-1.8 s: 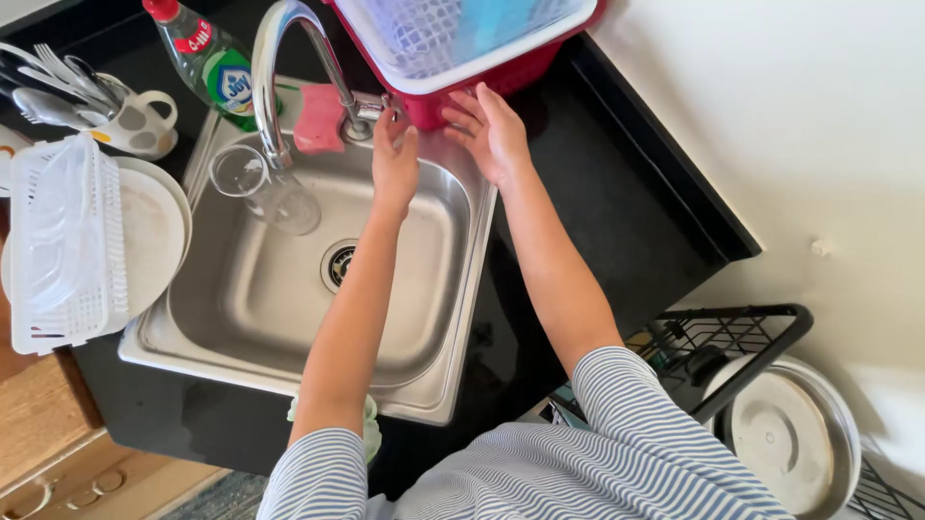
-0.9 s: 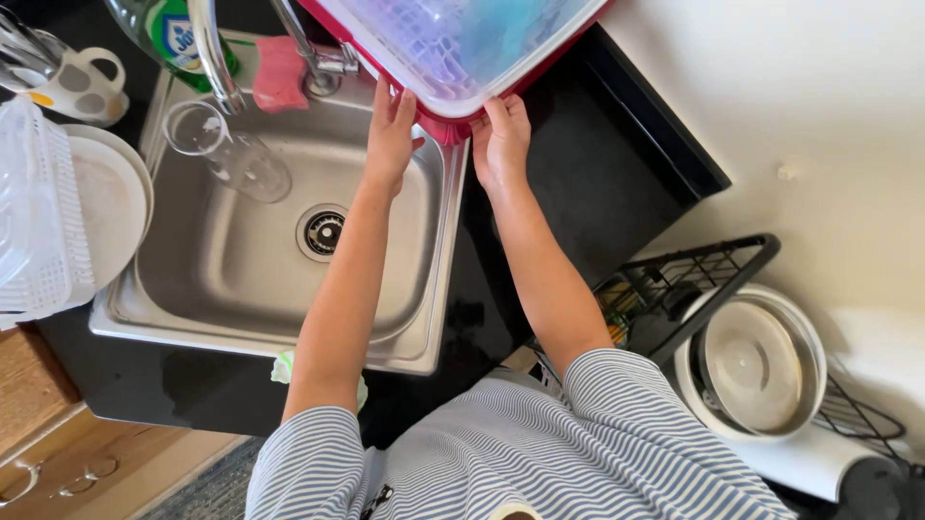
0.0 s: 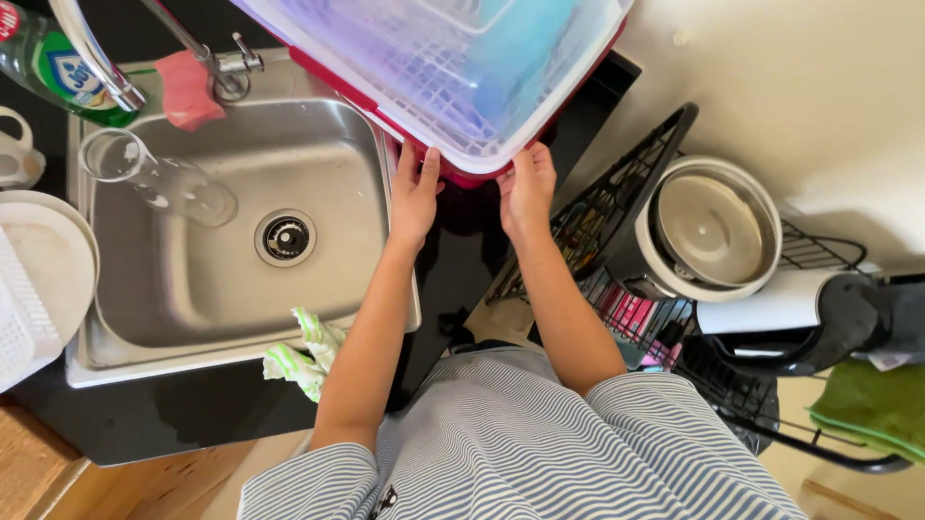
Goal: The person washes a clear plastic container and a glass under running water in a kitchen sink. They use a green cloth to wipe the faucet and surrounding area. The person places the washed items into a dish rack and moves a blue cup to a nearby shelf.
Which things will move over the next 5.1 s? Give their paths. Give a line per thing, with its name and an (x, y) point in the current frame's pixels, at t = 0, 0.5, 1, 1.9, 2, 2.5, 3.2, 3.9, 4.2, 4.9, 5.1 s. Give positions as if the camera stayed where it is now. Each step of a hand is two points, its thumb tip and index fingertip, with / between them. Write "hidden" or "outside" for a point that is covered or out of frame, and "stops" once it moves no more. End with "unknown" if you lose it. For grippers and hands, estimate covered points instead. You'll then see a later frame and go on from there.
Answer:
red and white dish drainer: (462, 79) (500, 129) (513, 113) stops
translucent dish drainer lid: (455, 65) (503, 112) (523, 91) stops
green and white cloth: (303, 357) (303, 357) (303, 357) (274, 275) (259, 230) (248, 33) (218, 38) (277, 14) (215, 38) (285, 20) (279, 56)
left hand: (434, 150)/(414, 127) (490, 215)/(462, 173) (468, 247)/(451, 203) (282, 278)/(281, 262) (282, 254)/(279, 237) (269, 152)/(269, 140) (281, 163)/(286, 156) (288, 176)/(295, 171) (291, 183)/(300, 178) (280, 187)/(288, 182) (284, 192)/(293, 187)
right hand: (517, 143)/(516, 144) (619, 207)/(606, 194) (480, 265)/(486, 253) (337, 279)/(336, 247) (325, 236)/(336, 212) (284, 75)/(292, 59) (288, 89)/(276, 60) (322, 62)/(317, 37) (286, 108)/(272, 61) (326, 92)/(328, 54) (325, 100)/(330, 83)

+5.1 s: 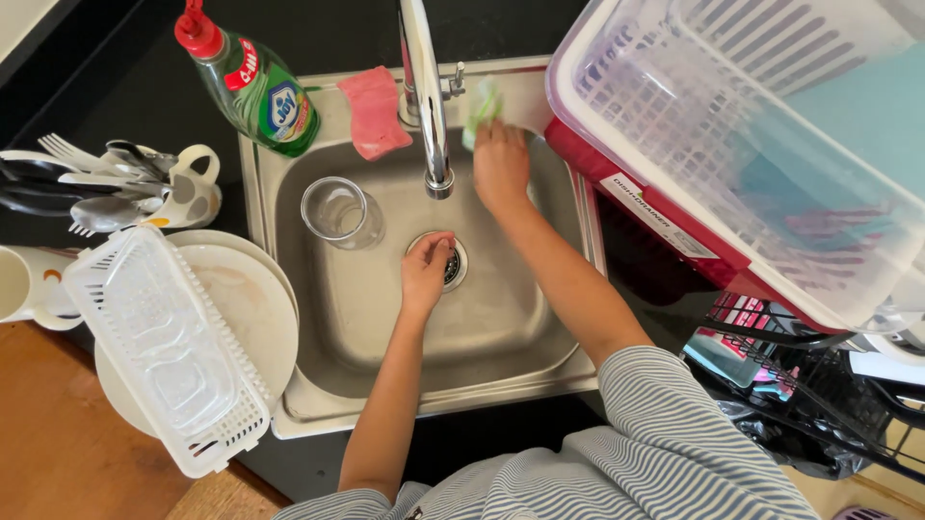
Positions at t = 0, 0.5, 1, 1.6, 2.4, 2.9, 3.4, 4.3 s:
green and white cloth: (484, 110) (487, 70) (498, 64) (486, 192) (434, 403) (315, 513) outside outside
stack of plates with white plastic basket: (182, 344) (182, 344) (182, 344) (182, 344) (182, 344) (182, 344) (182, 344) (290, 385)
left hand: (445, 241)/(451, 235) (446, 243)/(451, 235) (438, 246)/(444, 238) (442, 258)/(444, 249) (452, 438)/(429, 409) outside outside (201, 496)/(155, 476)
right hand: (489, 139)/(496, 120) (497, 93)/(496, 74) (499, 100)/(501, 71) (497, 190)/(498, 176) (446, 384)/(444, 378) (359, 443)/(352, 434) (307, 376)/(306, 361) (386, 381)/(374, 365)

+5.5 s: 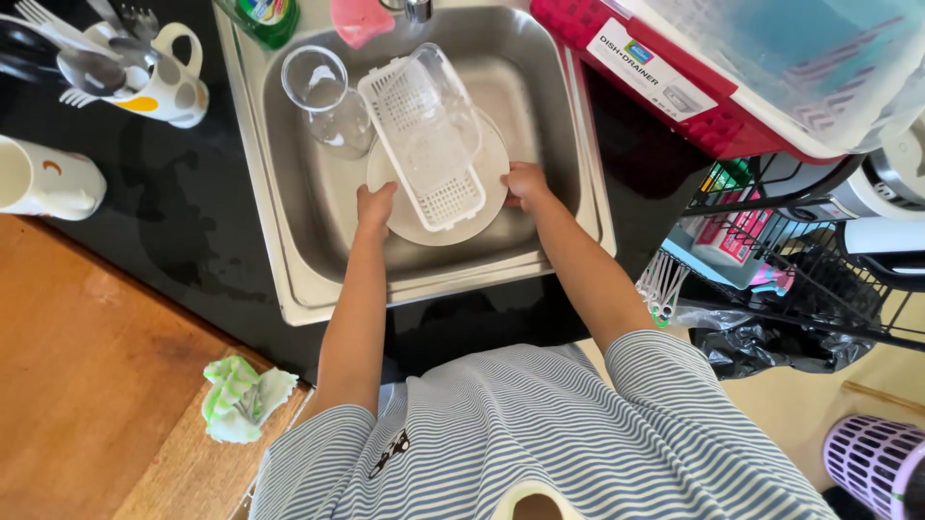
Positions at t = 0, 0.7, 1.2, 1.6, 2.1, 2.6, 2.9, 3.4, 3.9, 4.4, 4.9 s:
red and white dish drainer: (723, 69) (723, 69) (723, 69) (723, 69) (723, 69) outside outside outside outside outside (883, 38)
translucent dish drainer lid: (773, 58) (773, 58) (773, 58) outside outside outside outside outside outside outside outside
stack of plates with white plastic basket: (434, 156) (509, 159) stops
left hand: (393, 183)/(374, 184) (523, 158)/(500, 104) (718, 99)/(745, 16) (711, 51)/outside (737, 24)/outside (721, 97)/(692, 79) (663, 62)/(633, 81) (878, 47)/(886, 19) outside outside (773, 114)/(762, 75)
right hand: (500, 175)/(495, 168) (563, 161)/(576, 140) (790, 96)/(839, 43) (843, 74)/(872, 42) outside outside outside outside outside (905, 46)/outside outside

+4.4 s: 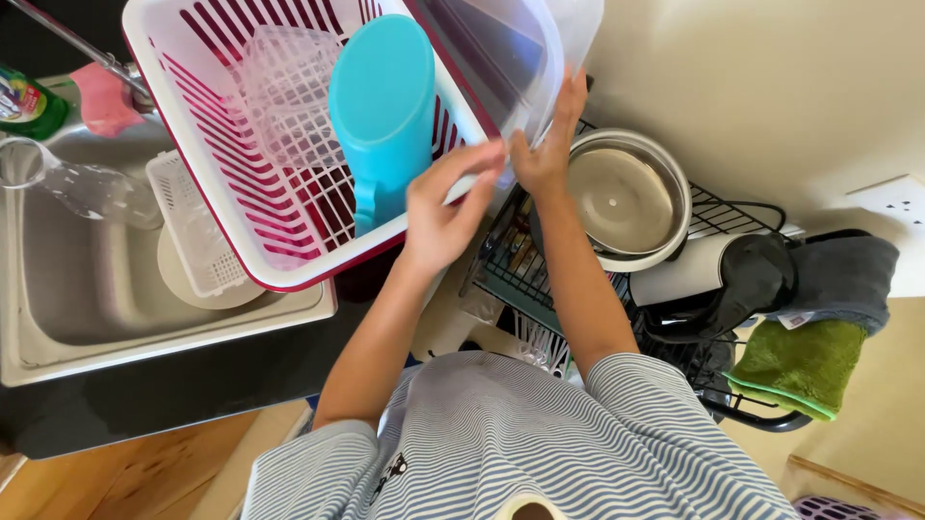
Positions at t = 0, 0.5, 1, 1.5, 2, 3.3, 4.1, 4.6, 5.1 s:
red and white dish drainer: (303, 130) (283, 140) (289, 135) (305, 133) (301, 135) (293, 128) (267, 120) (267, 120) (302, 114)
translucent dish drainer lid: (520, 58) (513, 51) (498, 39) (492, 37) (463, 38) (410, 30) (335, 60) (352, 64) (494, 25)
left hand: (492, 176)/(494, 144) (359, 187)/(318, 158) (366, 186)/(300, 143) (365, 188)/(298, 138) (356, 185)/(303, 143) (357, 186)/(303, 139) (291, 151)/(211, 59) (320, 161)/(231, 80) (249, 171)/(221, 146)
right hand: (513, 128)/(566, 75) (539, 68)/(572, 17) (545, 68)/(555, 29) (539, 68)/(552, 23) (506, 29)/outside (442, 71)/(405, 47) (436, 123)/(395, 93) (413, 135)/(452, 44) (518, 51)/outside

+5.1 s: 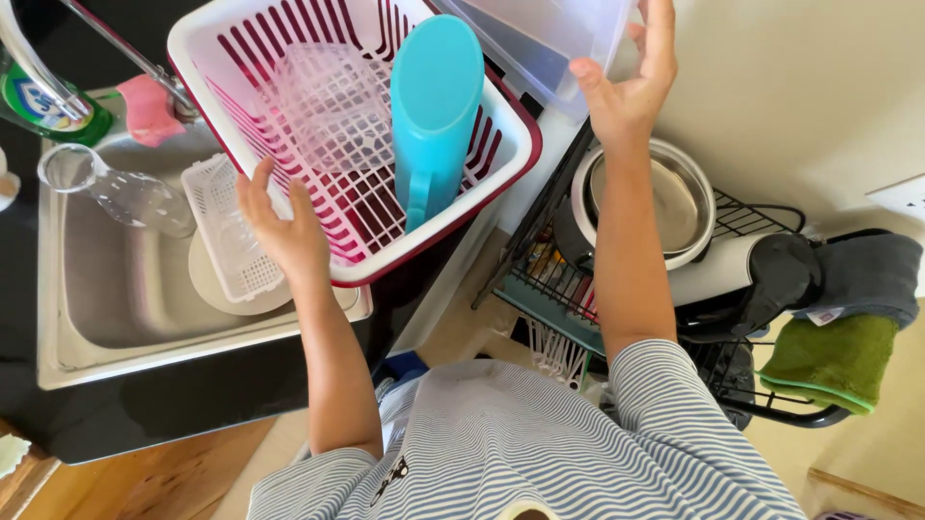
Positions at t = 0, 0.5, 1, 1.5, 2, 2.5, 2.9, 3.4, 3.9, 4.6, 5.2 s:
red and white dish drainer: (351, 127) (344, 109) (345, 105) (357, 109) (355, 111) (350, 108) (355, 110) (353, 104) (358, 105) (360, 107) (356, 115)
translucent dish drainer lid: (549, 43) (534, 17) (529, 17) (537, 17) (529, 23) (528, 28) (537, 33) (534, 25) (544, 24) (544, 24) (553, 31)
left hand: (300, 182)/(274, 158) (341, 207)/(315, 168) (353, 206)/(328, 165) (348, 210)/(323, 165) (348, 210)/(321, 164) (344, 206)/(322, 167) (354, 201)/(319, 159) (363, 199)/(312, 151) (354, 199)/(307, 159) (353, 211)/(309, 169) (359, 208)/(336, 179)
right hand: (574, 67)/outside outside outside outside (554, 8)/outside (549, 20)/outside outside/(586, 1) (582, 6)/outside (590, 8)/(582, 14) (586, 15)/(572, 25) (589, 33)/(575, 47)

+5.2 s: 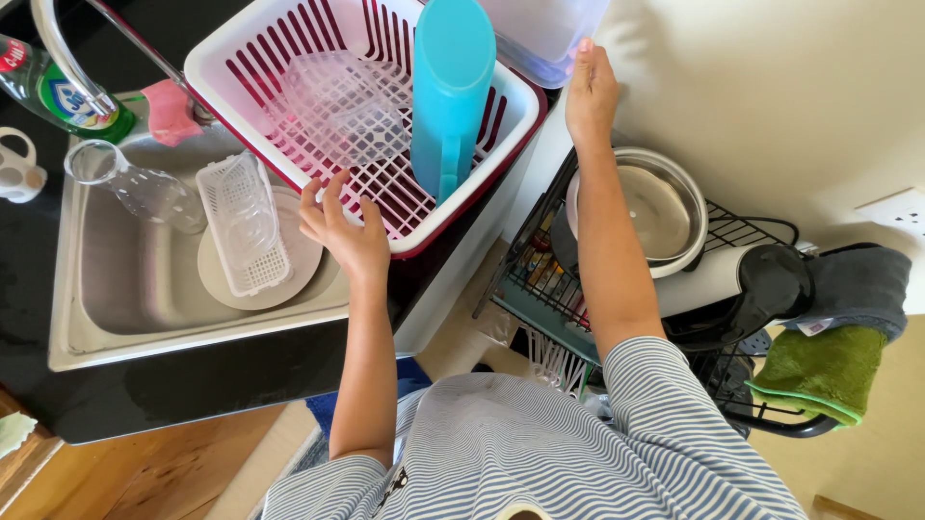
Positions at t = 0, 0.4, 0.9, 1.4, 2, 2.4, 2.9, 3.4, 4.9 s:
red and white dish drainer: (366, 113) (370, 114) (377, 153) stops
translucent dish drainer lid: (549, 35) (544, 40) (554, 44) (554, 62) (554, 62) (554, 62) (554, 62) (554, 62) hidden
clear glass carafe: (136, 185) (136, 185) (136, 185) (136, 185) (136, 185) (136, 185) (136, 185) (176, 199) (220, 249)
chrome faucet handle: hidden hidden hidden hidden hidden hidden (221, 106) (218, 115) (196, 104)
left hand: (365, 202)/(344, 173) (375, 206)/(361, 179) (374, 210)/(358, 183) (366, 215)/(345, 189) (280, 257)/(260, 234) (164, 276)/(148, 255) (157, 213)/(69, 180) (177, 219)/(115, 166) (182, 228)/(151, 176)
right hand: (587, 44)/(575, 58) (581, 48)/(578, 49) (573, 69)/(592, 48) (565, 107)/(585, 88) (378, 259)/(382, 237) (202, 270)/(197, 259) (211, 184)/(217, 154) (203, 141)/(210, 100) (184, 197)/(200, 169)

